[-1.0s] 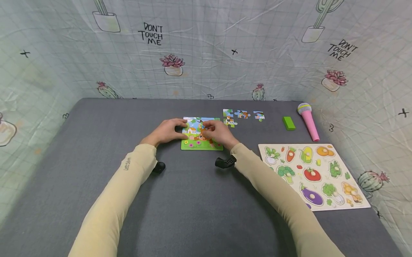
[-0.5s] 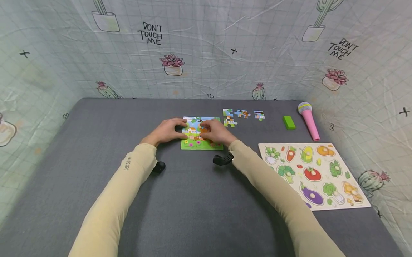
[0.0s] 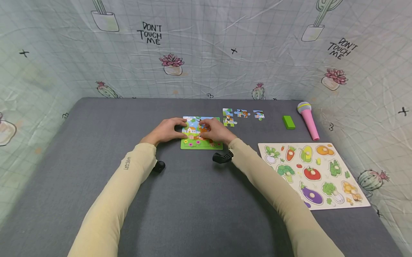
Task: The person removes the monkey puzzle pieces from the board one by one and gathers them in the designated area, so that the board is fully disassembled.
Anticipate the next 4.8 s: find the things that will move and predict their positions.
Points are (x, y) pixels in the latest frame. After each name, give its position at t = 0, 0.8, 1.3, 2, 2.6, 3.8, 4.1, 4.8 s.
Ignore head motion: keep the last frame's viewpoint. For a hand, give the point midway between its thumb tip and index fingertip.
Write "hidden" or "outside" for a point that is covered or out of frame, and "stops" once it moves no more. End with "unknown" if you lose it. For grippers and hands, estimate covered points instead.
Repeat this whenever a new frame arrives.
monkey face puzzle piece: (201, 131) (201, 131) (201, 131) (201, 131) (204, 126) (247, 114) (246, 116) (245, 121)
right hand: (197, 130) (197, 131) (196, 132) (197, 131) (204, 124) (247, 111) (247, 114) (245, 119)

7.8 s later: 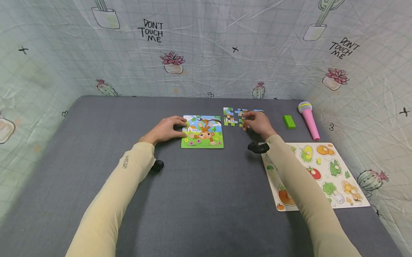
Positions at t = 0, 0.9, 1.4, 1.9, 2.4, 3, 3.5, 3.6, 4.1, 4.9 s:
blue and green edge puzzle piece: (216, 131) (216, 131) (214, 130) (214, 130) (214, 130) (214, 130) (214, 130) (214, 130) (220, 128) (256, 121)
right hand: (242, 120) (211, 128) (209, 129) (207, 131) (207, 131) (207, 133) (207, 132) (207, 132) (214, 129) (250, 121)

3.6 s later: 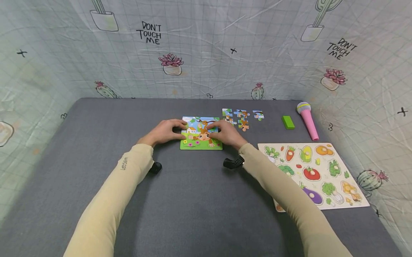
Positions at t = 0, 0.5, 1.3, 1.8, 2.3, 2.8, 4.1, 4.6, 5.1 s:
blue and green edge puzzle piece: (213, 131) (219, 129) (254, 122) (261, 124) stops
right hand: (206, 133) (213, 130) (249, 122) (257, 125) (259, 123) (261, 124) (257, 121) (207, 127) (189, 136)

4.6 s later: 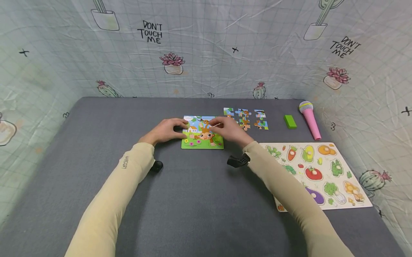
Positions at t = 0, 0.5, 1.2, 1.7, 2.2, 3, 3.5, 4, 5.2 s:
green flowered corner puzzle piece: (189, 141) (189, 141) (189, 141) (189, 141) (189, 141) (189, 140) (190, 134) (214, 133) (233, 133)
right hand: (209, 126) (190, 135) (186, 140) (186, 140) (187, 140) (187, 140) (193, 132) (212, 130) (232, 132)

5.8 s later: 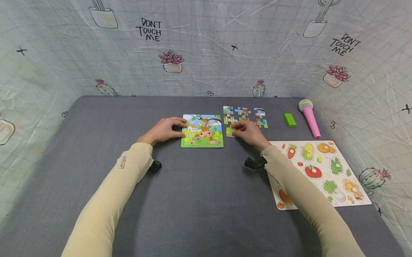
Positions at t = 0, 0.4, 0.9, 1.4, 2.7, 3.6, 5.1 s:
right hand: (231, 130) (230, 131) (229, 131) (229, 130) (201, 134) (199, 138) (201, 138)

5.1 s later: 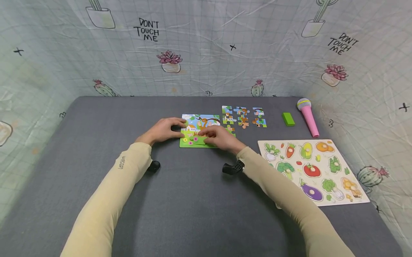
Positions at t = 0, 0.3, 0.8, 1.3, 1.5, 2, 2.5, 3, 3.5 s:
green flowered edge puzzle piece: (200, 140) (202, 139) (203, 138) (213, 135) (225, 131) (245, 134) stops
right hand: (200, 138) (201, 136) (201, 135) (213, 133) (224, 130) (245, 132) (244, 133) (245, 134) (242, 132)

